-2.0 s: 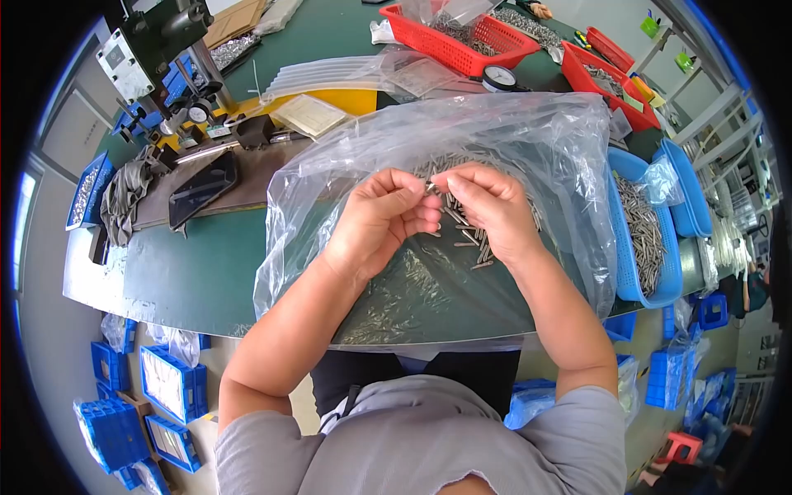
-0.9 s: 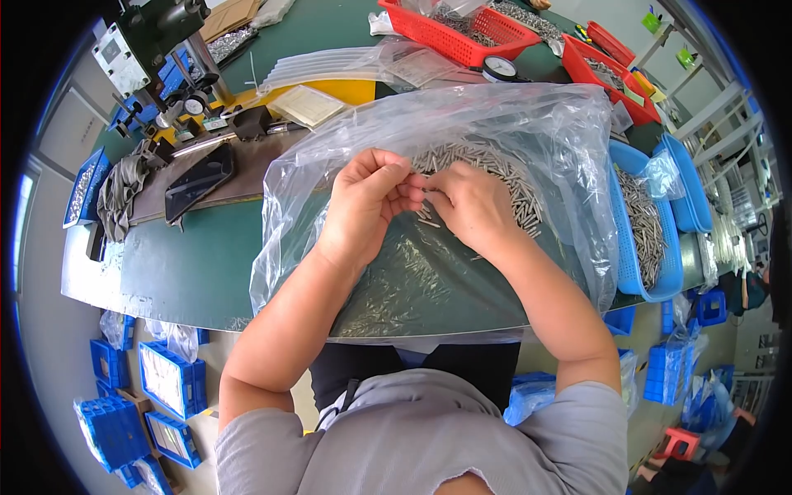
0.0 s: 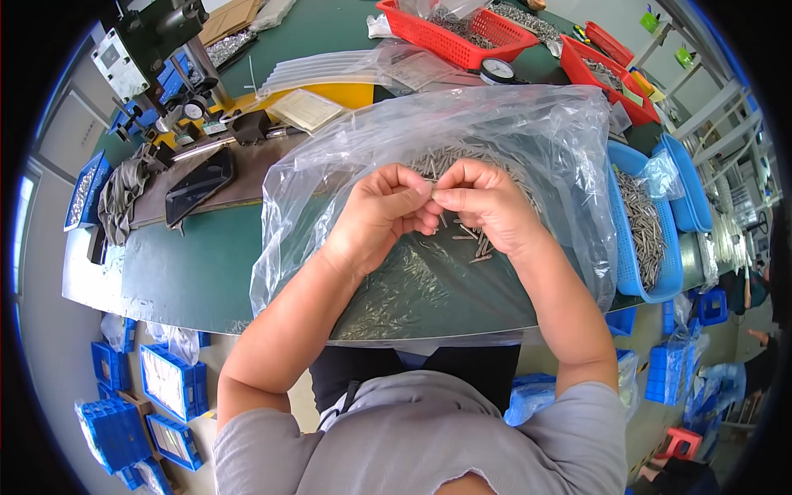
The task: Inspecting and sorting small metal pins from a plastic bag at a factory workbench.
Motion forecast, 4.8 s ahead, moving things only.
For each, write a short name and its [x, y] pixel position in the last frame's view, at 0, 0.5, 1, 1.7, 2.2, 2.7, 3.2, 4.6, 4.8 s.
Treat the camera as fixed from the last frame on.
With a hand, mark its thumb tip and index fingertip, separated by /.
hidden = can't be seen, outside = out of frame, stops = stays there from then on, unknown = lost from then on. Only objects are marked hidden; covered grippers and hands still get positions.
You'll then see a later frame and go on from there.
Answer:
small metal pin: [433, 189] [476, 174] hidden hidden hidden hidden hidden hidden hidden
small metal pin: hidden hidden [429, 206] [430, 185] [480, 161] hidden hidden hidden hidden
small metal pin: hidden hidden hidden hidden hidden [425, 204] [435, 184] hidden hidden
left hand: [424, 184]/[425, 189] [404, 171]/[410, 175] [406, 171]/[410, 174] [420, 181]/[425, 187] [403, 169]/[408, 173] [400, 166]/[403, 169] [411, 177]/[416, 183] [398, 167]/[402, 169] [398, 167]/[402, 169]
right hand: [444, 195]/[442, 193] [483, 148]/[474, 148] [438, 209]/[449, 204] [438, 181]/[437, 185] [493, 142]/[483, 144] [440, 206]/[439, 200] [454, 175]/[453, 176] [458, 181]/[452, 183] [438, 217]/[440, 211]

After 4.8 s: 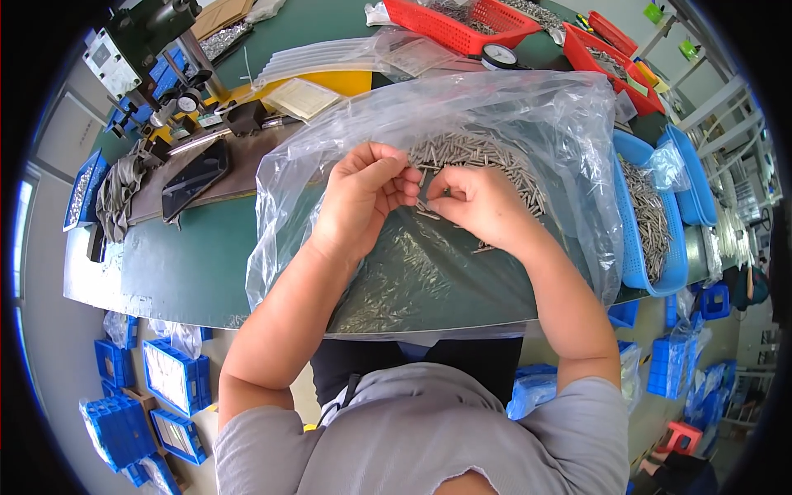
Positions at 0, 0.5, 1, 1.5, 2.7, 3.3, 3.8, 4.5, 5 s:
small metal pin: [422, 204] [427, 198] [433, 175] [431, 174] hidden hidden hidden hidden hidden
left hand: [396, 155]/[401, 157] [399, 154]/[402, 159] [414, 169]/[419, 174] [420, 170]/[427, 178] [409, 178]/[411, 180] [368, 153]/[377, 153] [351, 146]/[367, 141] [358, 136]/[366, 152] [353, 141]/[368, 163]
right hand: [439, 206]/[441, 200] [445, 198]/[440, 192] [448, 166]/[450, 167] [437, 175]/[436, 183] [443, 185]/[443, 185] [381, 164]/[379, 157] [363, 154]/[360, 139] [375, 174]/[372, 161] [380, 157]/[388, 160]

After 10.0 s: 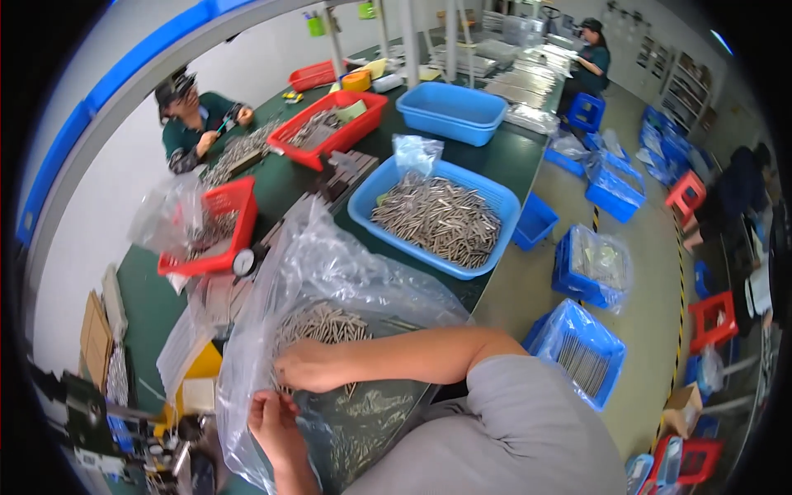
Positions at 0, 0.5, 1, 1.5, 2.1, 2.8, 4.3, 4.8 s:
left hand: [268, 393]/[274, 398] [272, 395]/[276, 397] [267, 397]/[266, 395] [278, 388]/[277, 387] [265, 396]/[264, 397] [272, 419]/[271, 411] [274, 392]/[276, 390] [271, 388]/[278, 387]
right hand: [296, 383]/[297, 378] [283, 388]/[289, 381] [264, 388]/[267, 382] [262, 395]/[267, 384] [261, 382]/[269, 381] [277, 388]/[277, 378] [280, 381]/[285, 379] [279, 384]/[287, 383]

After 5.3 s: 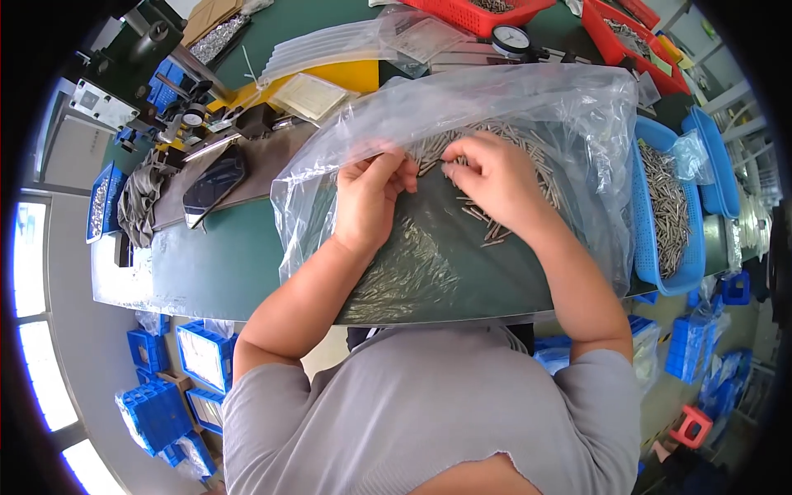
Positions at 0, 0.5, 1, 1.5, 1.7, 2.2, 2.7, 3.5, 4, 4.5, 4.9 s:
small metal pin: hidden hidden hidden [440, 160] [440, 164] [434, 170] [487, 146] hidden hidden hidden hidden
left hand: [394, 150]/[402, 151] [399, 151]/[407, 154] [406, 156]/[412, 155] [422, 163]/[430, 167] [423, 164]/[431, 169] [425, 164]/[432, 171] [412, 158]/[419, 161] [409, 158]/[413, 162] [389, 158]/[390, 158] [398, 163]/[397, 163] [403, 167]/[405, 168]
right hand: [450, 170]/[456, 162] [450, 177]/[456, 172] [447, 181]/[451, 175] [456, 155]/[451, 153] [455, 156]/[451, 154] [445, 170]/[442, 166] [486, 130]/[473, 128] [452, 186]/[456, 183] [423, 188]/[433, 180] [432, 170]/[440, 169] [419, 177]/[430, 174]

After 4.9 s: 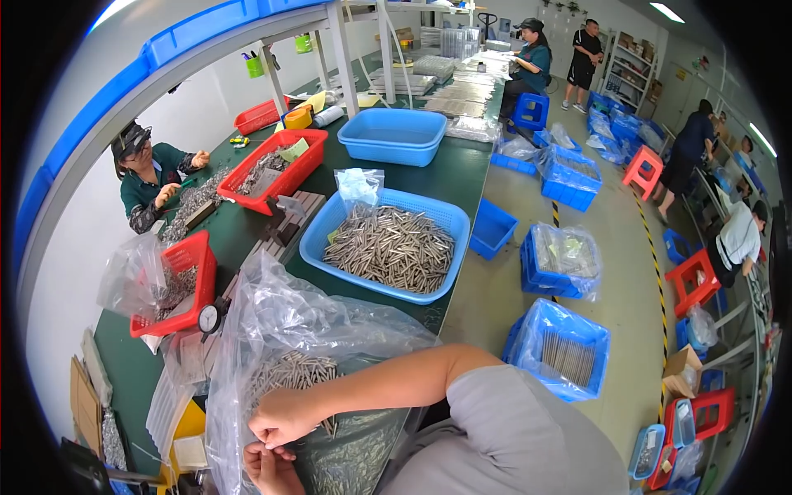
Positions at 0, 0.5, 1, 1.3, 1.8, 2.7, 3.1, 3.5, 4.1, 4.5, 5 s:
small metal pin: hidden hidden hidden hidden [294, 429] [275, 435] [268, 439] [279, 403] hidden hidden hidden
right hand: [271, 445]/[274, 437] [249, 410]/[255, 414] [294, 425]/[291, 418] [288, 435]/[285, 427] [303, 423]/[296, 418] [275, 427]/[277, 422] [269, 438]/[273, 436] [259, 397]/[264, 407] [295, 423]/[291, 419] [294, 424]/[291, 419] [273, 421]/[277, 415]

